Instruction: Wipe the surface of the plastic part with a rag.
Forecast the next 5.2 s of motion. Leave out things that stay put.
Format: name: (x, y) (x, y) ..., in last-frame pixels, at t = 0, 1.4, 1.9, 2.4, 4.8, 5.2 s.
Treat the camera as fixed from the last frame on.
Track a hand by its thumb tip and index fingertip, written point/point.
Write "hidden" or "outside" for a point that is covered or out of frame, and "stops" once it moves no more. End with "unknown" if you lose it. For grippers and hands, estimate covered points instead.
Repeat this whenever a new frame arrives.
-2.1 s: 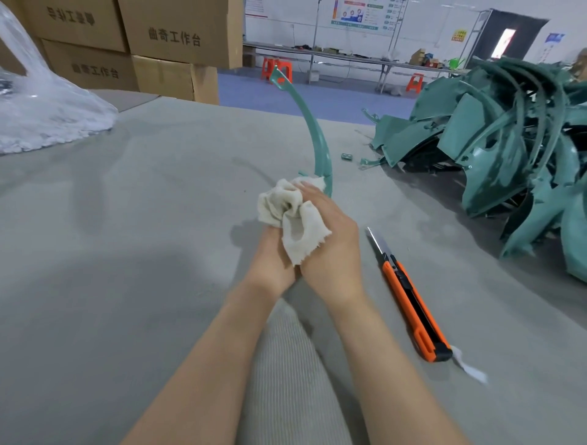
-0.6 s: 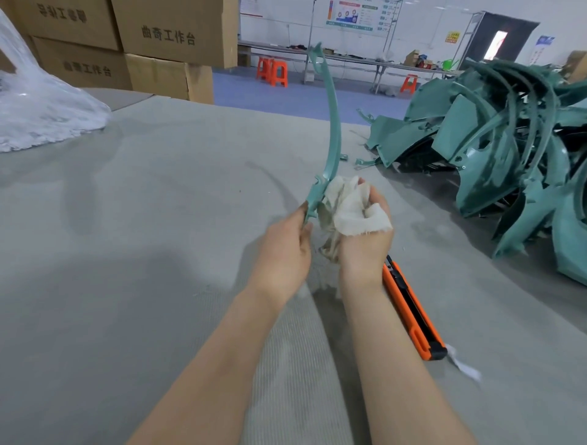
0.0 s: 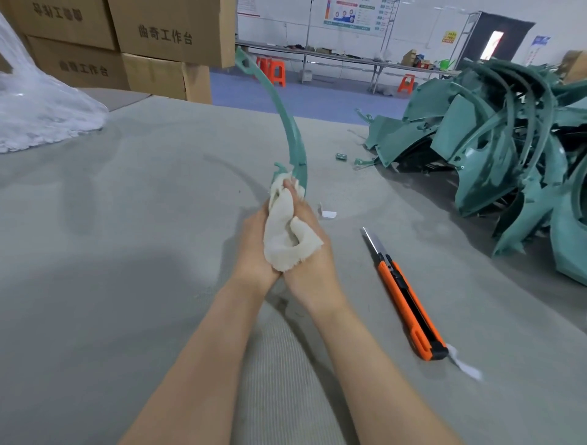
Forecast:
green curved plastic part: (297, 163) (340, 156) (326, 190) (342, 198) (327, 263) (319, 260)
off-white rag: (288, 229) (332, 207) (361, 213) (363, 217) hidden (406, 200)
left hand: (283, 205)/(299, 197) (305, 242)/(320, 247) (313, 219)/(320, 211) (317, 227)/(326, 216) (276, 272)/(306, 269) (278, 269)/(307, 265)
right hand: (277, 221)/(276, 187) (311, 203)/(314, 216) (359, 181)/(352, 212) (373, 188)/(359, 206) unknown

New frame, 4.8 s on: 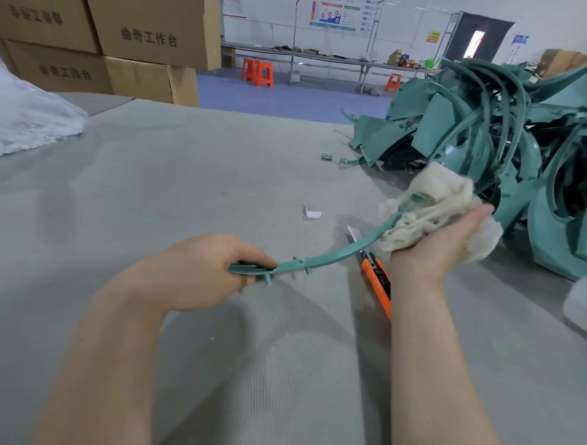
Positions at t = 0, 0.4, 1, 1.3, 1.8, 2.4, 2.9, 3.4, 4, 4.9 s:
green curved plastic part: (307, 263) (299, 260) (300, 258) (303, 266) (307, 249) (303, 260) (259, 171) (251, 177) (241, 171) (256, 161)
off-white rag: hidden (385, 198) (392, 204) (401, 218) (394, 190) (357, 214) (320, 165) (287, 187) (266, 208) (280, 207)
left hand: (257, 274)/(287, 270) (259, 271)/(287, 266) (259, 269)/(288, 269) (261, 276)/(290, 273) (265, 261)/(289, 253) (262, 269)/(290, 264) (251, 171)/(256, 153) (244, 186)/(282, 188) (209, 177)/(256, 175) (224, 172)/(272, 167)

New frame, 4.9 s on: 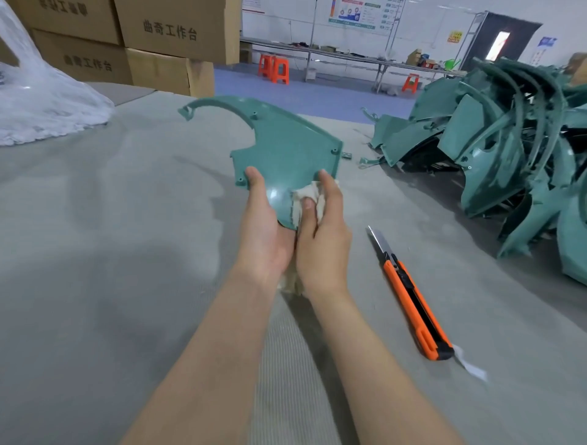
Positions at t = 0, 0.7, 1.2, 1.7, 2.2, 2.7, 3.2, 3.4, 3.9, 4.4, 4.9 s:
green curved plastic part: (284, 156) (325, 204) (267, 147) (289, 139) (278, 147) (296, 159) (327, 193) (333, 238) (352, 184) (340, 202) (285, 173)
off-white rag: (305, 204) (354, 264) (312, 247) (322, 247) (330, 254) (329, 250) (356, 239) (391, 221) (360, 258) (380, 250) (356, 222)
left hand: (253, 166)/(299, 163) (327, 226)/(336, 211) (283, 167)/(283, 154) (312, 169)/(303, 159) (290, 168)/(289, 151) (304, 183)/(306, 165) (324, 222)/(332, 206) (322, 248)/(332, 233) (318, 167)/(358, 172) (335, 216)/(339, 200) (285, 179)/(286, 166)
right hand: (307, 199)/(317, 171) (387, 199)/(366, 212) (340, 190)/(320, 197) (337, 198)/(323, 198) (333, 192)/(331, 228) (337, 198)/(320, 198) (377, 194)/(361, 197) (402, 190)/(387, 193) (390, 197)/(385, 198) (404, 207)/(398, 204) (412, 188)/(365, 180)

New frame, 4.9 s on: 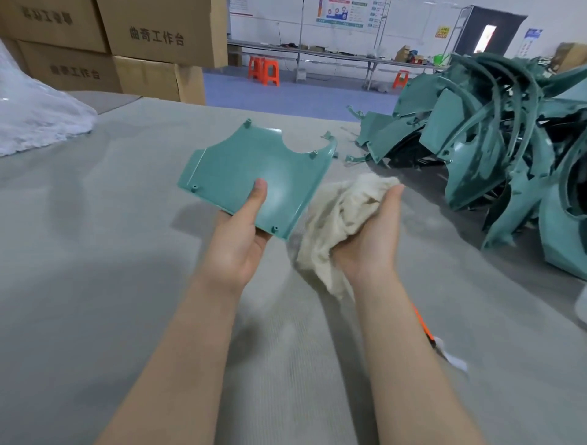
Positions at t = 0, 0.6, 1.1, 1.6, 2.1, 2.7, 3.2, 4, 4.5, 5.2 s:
green curved plastic part: (261, 174) (277, 178) (284, 199) (259, 174) (277, 185) (287, 195) (331, 201) (255, 166) (246, 184) (275, 203)
off-white rag: (338, 220) (320, 219) (371, 254) (333, 229) (331, 242) (359, 246) (370, 238) (255, 198) (289, 206) (306, 204)
left hand: (261, 180)/(263, 167) (288, 191)/(295, 181) (276, 206)/(284, 191) (259, 182)/(262, 168) (285, 199)/(292, 187) (278, 193)/(281, 189) (313, 220)/(305, 196) (232, 177)/(272, 181) (229, 185)/(256, 181) (270, 205)/(283, 204)
right hand: (390, 184)/(345, 178) (337, 192)/(318, 197) (388, 210)/(379, 210) (352, 182)/(335, 193) (342, 195)/(334, 198) (377, 183)/(371, 191) (392, 190)/(385, 194) (268, 208)/(266, 183) (303, 212)/(293, 196) (313, 199)/(312, 200)

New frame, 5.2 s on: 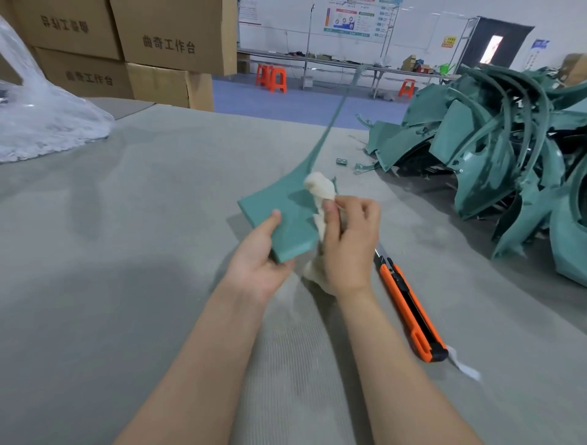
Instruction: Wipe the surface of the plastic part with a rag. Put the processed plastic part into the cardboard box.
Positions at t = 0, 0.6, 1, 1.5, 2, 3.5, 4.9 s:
green curved plastic part: (289, 209) (288, 203) (316, 221) (308, 209) (190, 165) outside hidden
off-white rag: (320, 211) (306, 179) (343, 193) (345, 187) (370, 249) hidden (352, 280)
left hand: (284, 211)/(298, 210) (299, 210)/(309, 206) (316, 228)/(317, 237) (309, 216)/(317, 220) (180, 165)/(185, 158) unknown
right hand: (327, 207)/(325, 207) (309, 202)/(309, 178) (349, 206)/(343, 205) (348, 194)/(341, 189) (388, 218)/(386, 223) outside (459, 229)/(493, 212)

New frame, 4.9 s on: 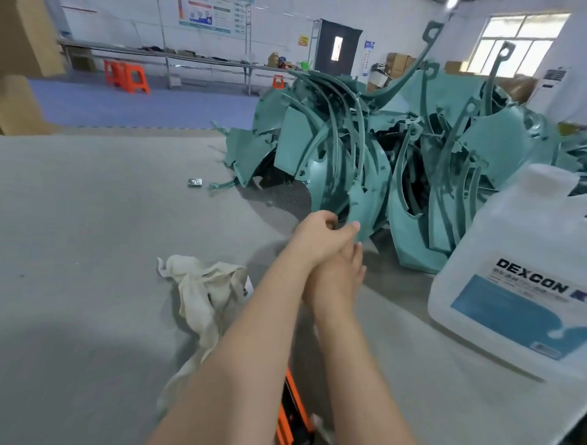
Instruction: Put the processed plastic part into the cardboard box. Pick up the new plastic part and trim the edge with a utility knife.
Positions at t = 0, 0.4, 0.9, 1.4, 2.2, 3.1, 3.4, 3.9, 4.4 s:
green curved plastic part: (365, 197) (287, 212) (133, 255) (52, 283) (58, 290) (16, 279) outside outside outside
orange utility knife: (292, 408) (292, 408) (292, 408) (292, 408) (292, 408) (176, 308) (187, 321) (175, 328) (93, 361)
left hand: (356, 222)/(336, 218) (237, 178)/(242, 213) outside/(15, 248) (52, 284)/(65, 271) (60, 288)/(58, 287) (6, 290)/outside outside outside outside
right hand: (314, 249)/(341, 222) (333, 229)/(330, 210) (213, 235)/(187, 254) (133, 265)/(113, 273) (131, 263)/(103, 277) (219, 230)/(227, 225) (220, 244)/(215, 248) (215, 243)/(204, 255) (159, 257)/(146, 274)

